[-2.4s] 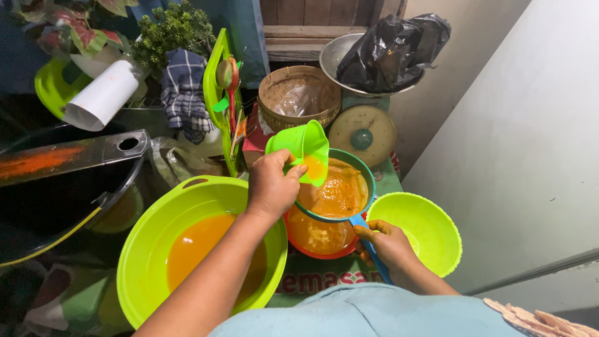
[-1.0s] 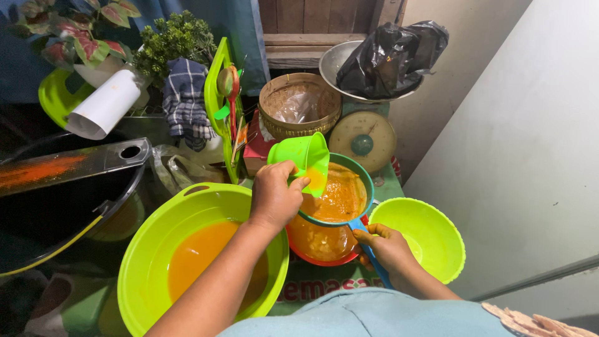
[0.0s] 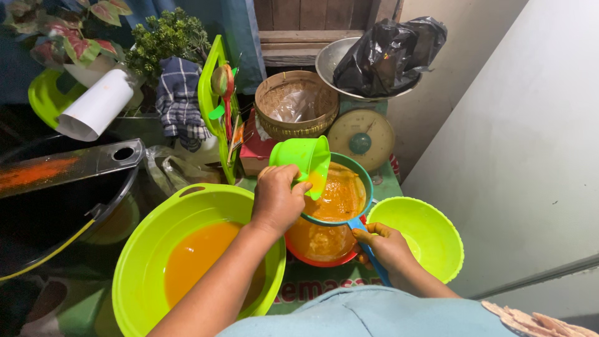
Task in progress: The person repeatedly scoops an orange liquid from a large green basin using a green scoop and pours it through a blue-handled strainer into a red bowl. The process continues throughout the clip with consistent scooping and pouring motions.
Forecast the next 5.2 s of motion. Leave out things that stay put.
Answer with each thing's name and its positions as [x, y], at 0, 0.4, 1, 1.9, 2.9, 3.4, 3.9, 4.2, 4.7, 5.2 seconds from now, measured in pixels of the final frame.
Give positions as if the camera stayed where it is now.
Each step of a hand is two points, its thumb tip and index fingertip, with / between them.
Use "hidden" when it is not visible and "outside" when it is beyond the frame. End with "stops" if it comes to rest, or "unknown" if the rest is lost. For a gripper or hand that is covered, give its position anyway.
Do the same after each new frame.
green plastic scoop cup: [303, 163] [307, 162] [318, 162] [301, 164] [357, 174] [407, 211] [400, 222] [400, 224] [402, 242] [399, 221]
blue-handled strainer: [333, 190] [334, 190] [337, 193] [333, 196] [388, 207] [418, 237] [416, 243] stops
red bowl: [322, 238] [322, 238] [322, 238] [322, 238] [322, 238] [322, 238] [322, 238] [322, 238] [322, 238] [324, 221]
left hand: [308, 184]/[297, 182] [311, 188]/[304, 186] [314, 202]/[314, 199] [296, 181]/[291, 187] [343, 186]/[340, 192] [399, 222]/[393, 230] [396, 235]/[395, 242] [394, 241]/[392, 248] [335, 219]/[332, 221] [304, 198]/[296, 199]
right hand: [355, 232]/[356, 238] [355, 231]/[357, 237] [355, 232]/[357, 239] [356, 237]/[358, 244] [396, 250]/[395, 257] [435, 273]/[434, 282] [440, 235]/[440, 225] [413, 231]/[410, 223] [400, 215]/[397, 209] [356, 236]/[359, 228]

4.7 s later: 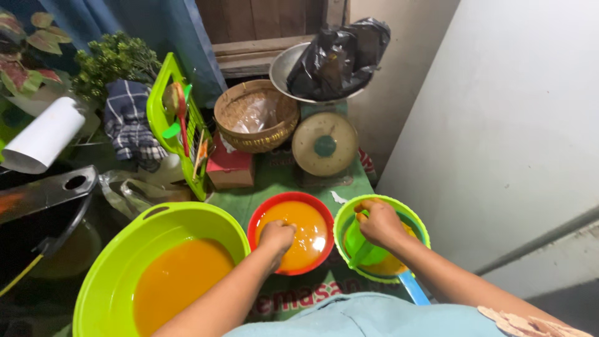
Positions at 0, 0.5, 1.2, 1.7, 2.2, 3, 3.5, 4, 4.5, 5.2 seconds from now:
green plastic scoop cup: [363, 243] [359, 221] [359, 221] [359, 221] [359, 221] [359, 221] [359, 221] [364, 223] [342, 234] [316, 259]
blue-handled strainer: [388, 250] [388, 250] [388, 250] [388, 250] [388, 250] [388, 250] [388, 250] [379, 239] [354, 247] [320, 267]
red bowl: [292, 233] [285, 229] [285, 229] [280, 219] [274, 207] [266, 199] stops
small lime-green scalloped bowl: [382, 239] [382, 239] [382, 239] [382, 239] [382, 239] [382, 239] [382, 239] [374, 229] [349, 239] [314, 259]
left hand: [296, 226]/[295, 227] [267, 205]/[261, 208] [268, 202]/[259, 201] [260, 196]/[253, 194] [250, 192]/[246, 189] [242, 188]/[237, 186] [252, 185]/[245, 181] [332, 237]/[329, 235] [311, 249]/[308, 242] [279, 289]/[275, 280]
right hand: [359, 215]/[357, 209] [319, 241]/[322, 232] [311, 242]/[316, 239] [309, 230]/[311, 230] [302, 210]/[307, 210] [293, 203]/[299, 203] [308, 195]/[311, 194] [401, 227]/[404, 225] [366, 237]/[374, 238] [345, 254]/[344, 246]

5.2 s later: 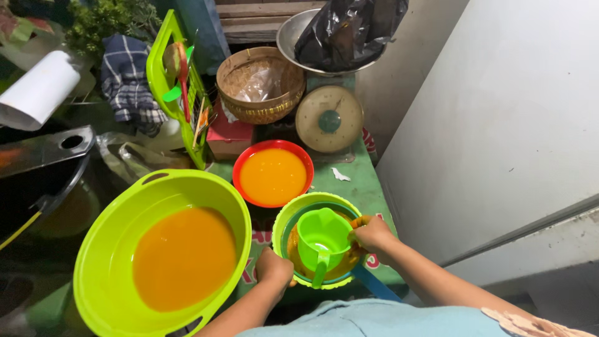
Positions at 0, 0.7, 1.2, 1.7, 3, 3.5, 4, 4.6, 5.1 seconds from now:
green plastic scoop cup: [323, 239] [278, 229] [187, 224] [103, 257] [159, 263] [145, 266] [132, 282] [140, 292] [171, 286]
blue-handled strainer: [325, 247] [308, 264] [311, 253] [312, 247] [306, 241] stops
small lime-green scalloped bowl: [319, 240] [311, 256] stops
left hand: [284, 265]/[280, 256] [298, 249]/[283, 247] [253, 228]/[255, 233] [198, 231]/[203, 237] [199, 263]/[188, 262] [197, 243]/[191, 256] [222, 236]/[214, 240] [259, 237]/[244, 236] [272, 242]/[262, 240]
right hand: [350, 236]/[350, 229] [333, 223]/[338, 213] [364, 291]/[369, 248] [360, 287]/[364, 267] [337, 278]/[343, 280] [339, 281]/[345, 280] [333, 282]/[339, 278] [328, 281]/[334, 276] [329, 279]/[335, 277]

